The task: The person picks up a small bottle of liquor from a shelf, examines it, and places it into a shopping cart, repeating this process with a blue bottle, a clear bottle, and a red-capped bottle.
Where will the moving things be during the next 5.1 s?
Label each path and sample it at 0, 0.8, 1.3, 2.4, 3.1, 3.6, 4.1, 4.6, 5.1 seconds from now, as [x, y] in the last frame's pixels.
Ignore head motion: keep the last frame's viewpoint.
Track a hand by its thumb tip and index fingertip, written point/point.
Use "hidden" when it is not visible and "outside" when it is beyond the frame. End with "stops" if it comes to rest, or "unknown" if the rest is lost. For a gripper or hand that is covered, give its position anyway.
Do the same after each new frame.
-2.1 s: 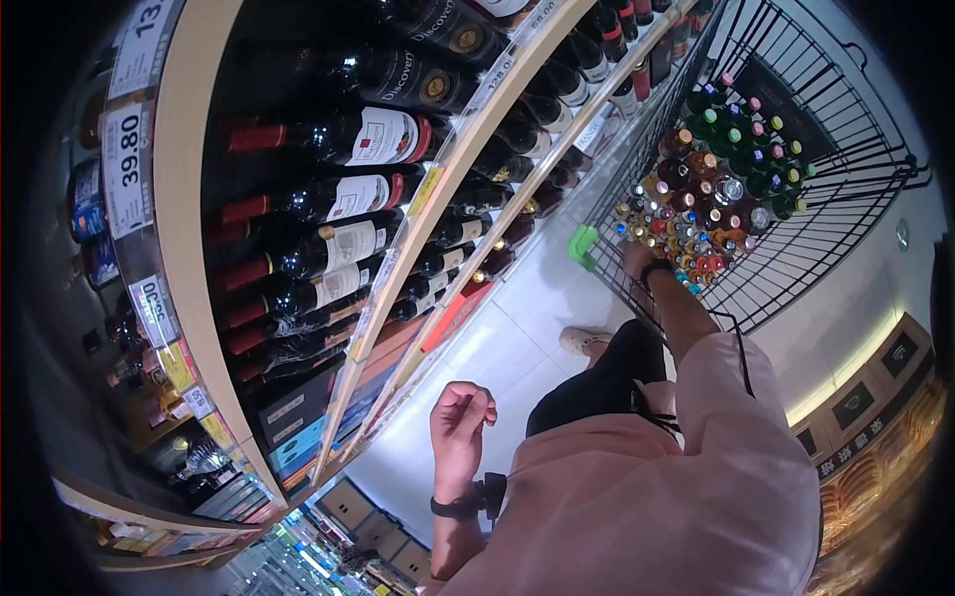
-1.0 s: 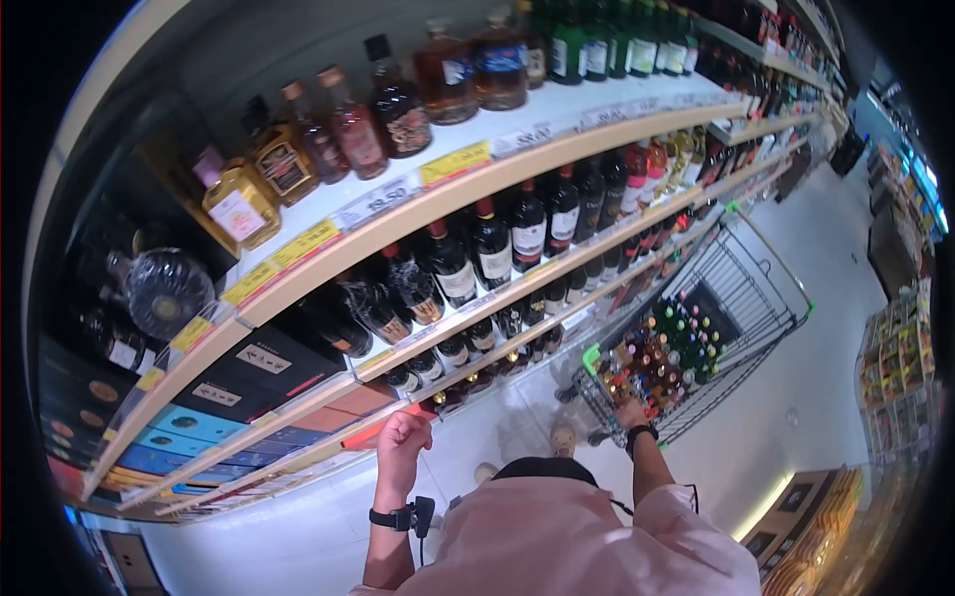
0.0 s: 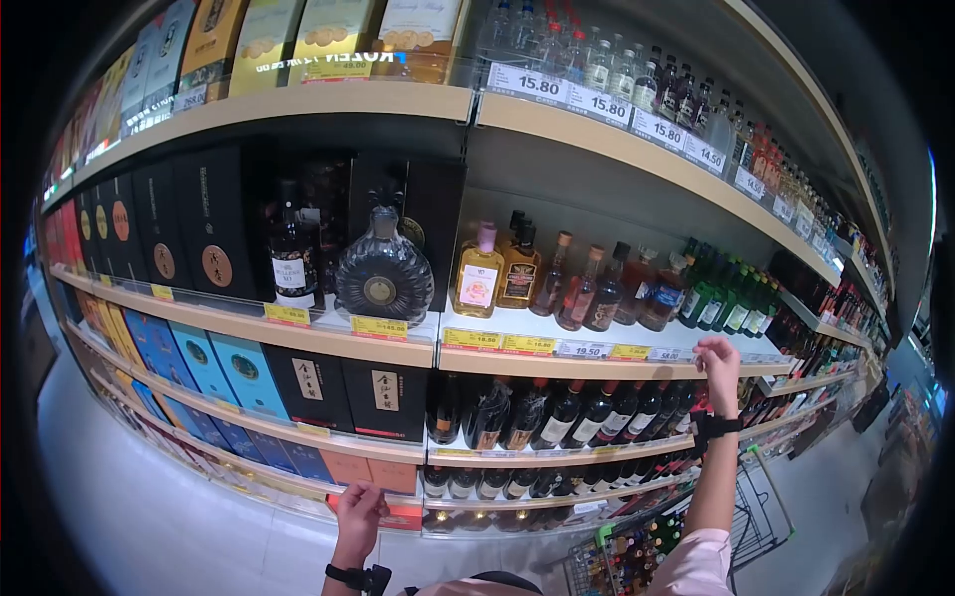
small clear red-capped liquor bottle: [571, 58] [571, 58] [551, 44] [566, 30] [472, 405] [507, 457] [564, 491] [580, 490] [627, 484]
left hand: [376, 488]/[376, 491] [385, 485]/[380, 481] [375, 480]/[369, 477] [381, 488]/[377, 484] [428, 429]/[452, 412] [496, 477]/[494, 462] [558, 513]/[552, 489] [571, 502]/[576, 490] [621, 486]/[633, 491]
right hand: [703, 348]/[702, 343] [637, 124]/[632, 110] [568, 46]/[559, 19] outside [476, 372]/[473, 355] [523, 431]/[512, 418] [588, 468]/[577, 458] [601, 463]/[594, 461] [654, 464]/[646, 462]

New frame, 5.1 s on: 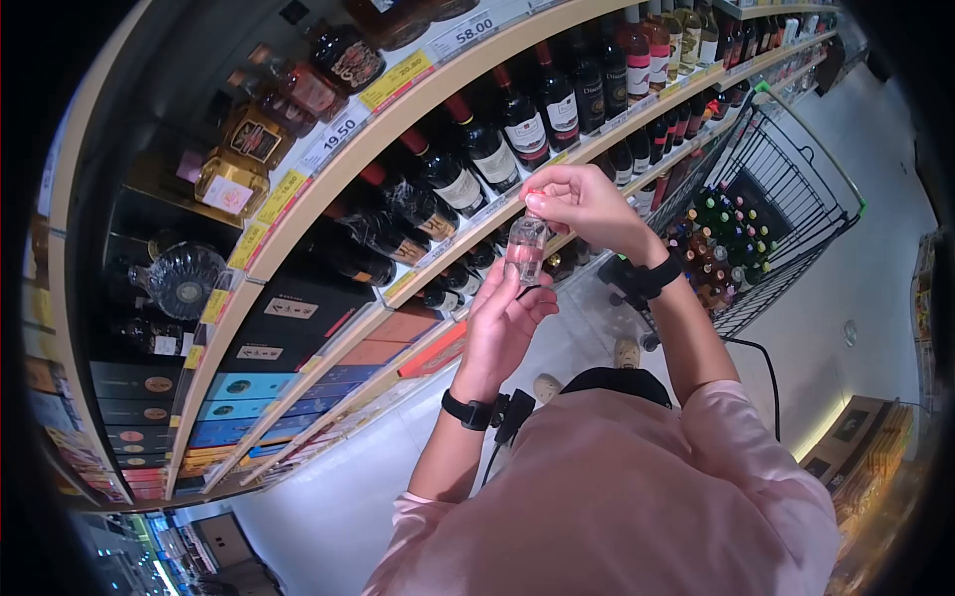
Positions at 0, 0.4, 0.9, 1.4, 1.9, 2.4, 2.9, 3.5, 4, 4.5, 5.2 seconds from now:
small clear red-capped liquor bottle: [527, 243] [644, 224] [710, 262] [668, 292] hidden hidden hidden hidden hidden hidden hidden
left hand: [499, 265]/[534, 254] [631, 252]/[632, 237] [642, 269]/[641, 258] [632, 267]/[632, 266] [610, 298]/[611, 298] [622, 286]/[623, 292] [638, 270]/[638, 268] [602, 267]/[603, 274] [428, 283]/[420, 279] [330, 318]/[333, 318] [299, 368]/[299, 364]
right hand: [532, 203]/[525, 202] [660, 189]/[654, 192] [716, 253]/[724, 258] [665, 299]/[668, 300] [656, 305]/[651, 304] [652, 303]/[644, 297] [690, 289]/[687, 291] [695, 281]/[694, 286] [697, 78]/[700, 99] unknown

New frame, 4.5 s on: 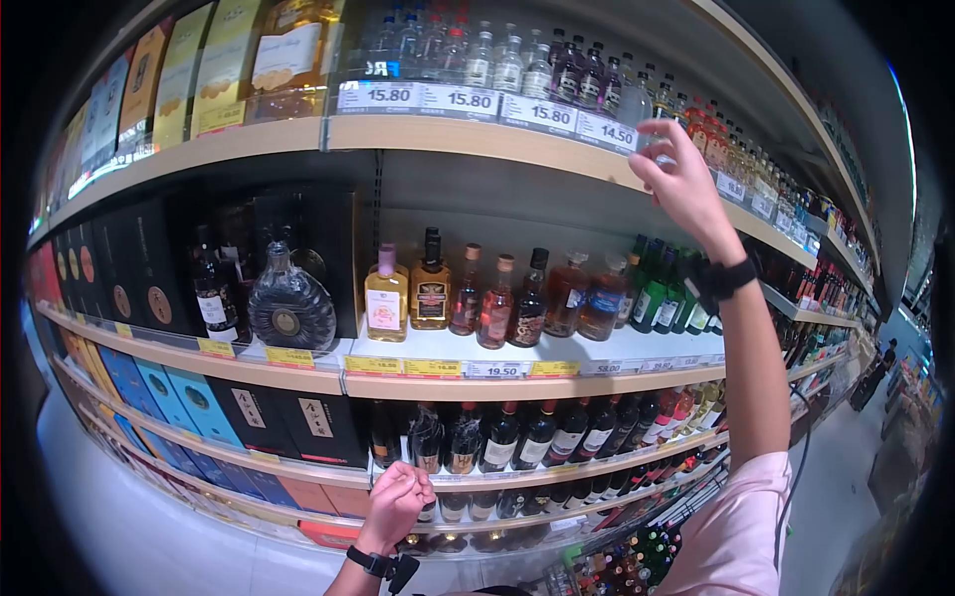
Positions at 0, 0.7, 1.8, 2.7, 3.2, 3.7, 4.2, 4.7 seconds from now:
small clear red-capped liquor bottle: [452, 54] [452, 54] [442, 28] [428, 394] [517, 445] [613, 475] [665, 485] [676, 495]
left hand: [409, 475]/[412, 477] [340, 481]/[341, 478] [351, 474]/[351, 470] [387, 401]/[426, 396] [485, 462]/[514, 457] [601, 490]/[608, 489] [660, 503]/[654, 491] [670, 500]/[673, 498]
right hand: [634, 160]/[641, 135] [464, 27]/[463, 17] outside [417, 352]/[427, 354] [540, 410]/[523, 403] [644, 445]/[627, 440] [699, 467]/[687, 452] [705, 477]/[698, 467]

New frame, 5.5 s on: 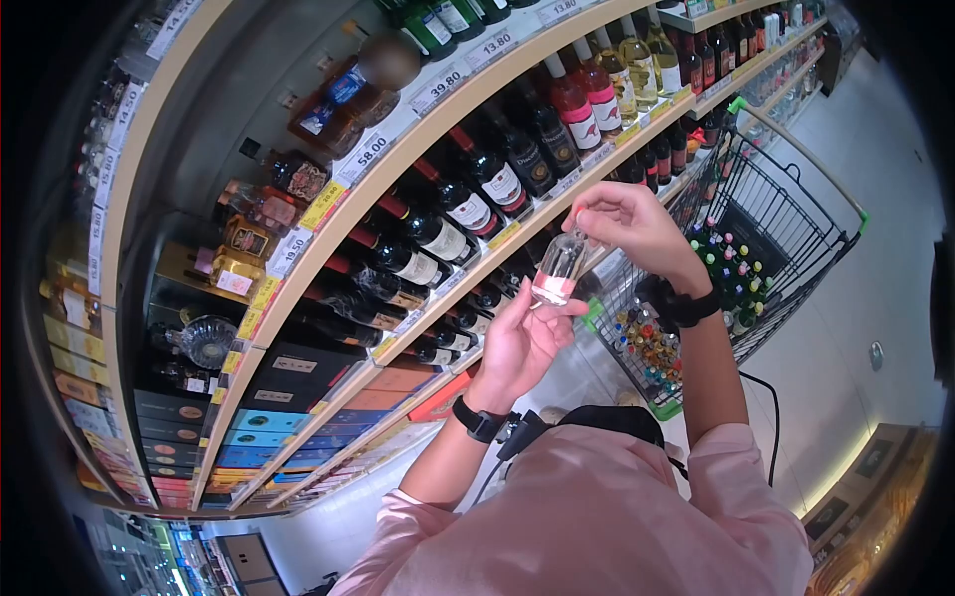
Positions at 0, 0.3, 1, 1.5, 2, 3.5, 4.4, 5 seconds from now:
small clear red-capped liquor bottle: [561, 264] [563, 268] [573, 271] [660, 311] [661, 343] hidden hidden hidden
left hand: [520, 281]/[565, 285] [523, 283]/[571, 287] [559, 302]/[557, 275] [521, 332]/[523, 315] [494, 337]/[498, 330] [496, 335]/[501, 334] [493, 328]/[497, 328] [426, 349]/[433, 351]
right hand: [580, 218]/[572, 215] [567, 224]/[573, 228] [588, 234]/[585, 233] [673, 288]/[679, 293] [666, 343]/[672, 339] [637, 365]/[635, 365] [644, 355]/[642, 357] [641, 355]/[641, 357]

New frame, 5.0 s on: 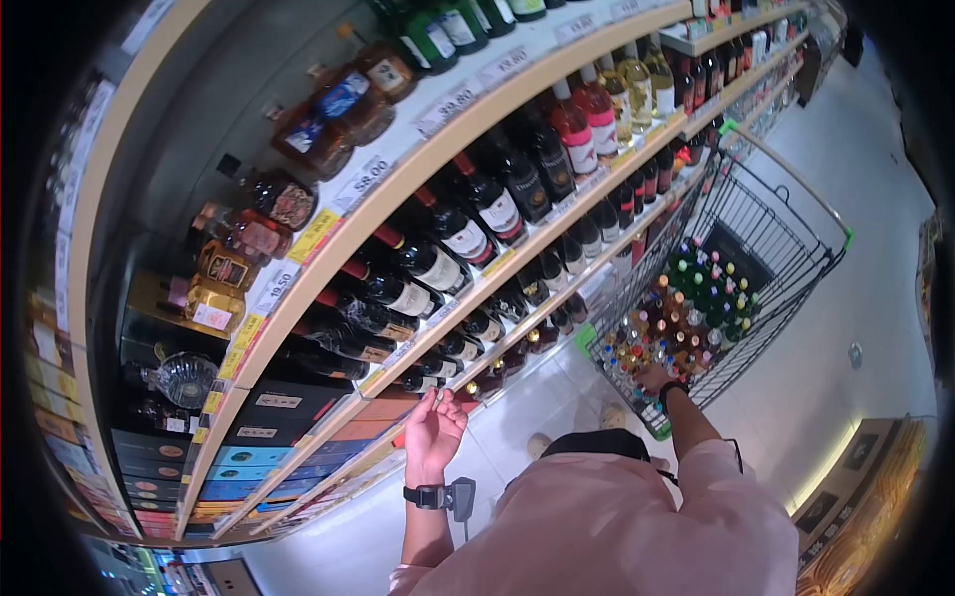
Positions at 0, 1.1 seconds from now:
left hand: [430, 391]/[439, 393] [327, 434]/[330, 441]
right hand: [635, 377]/[634, 379] [587, 363]/[589, 367]

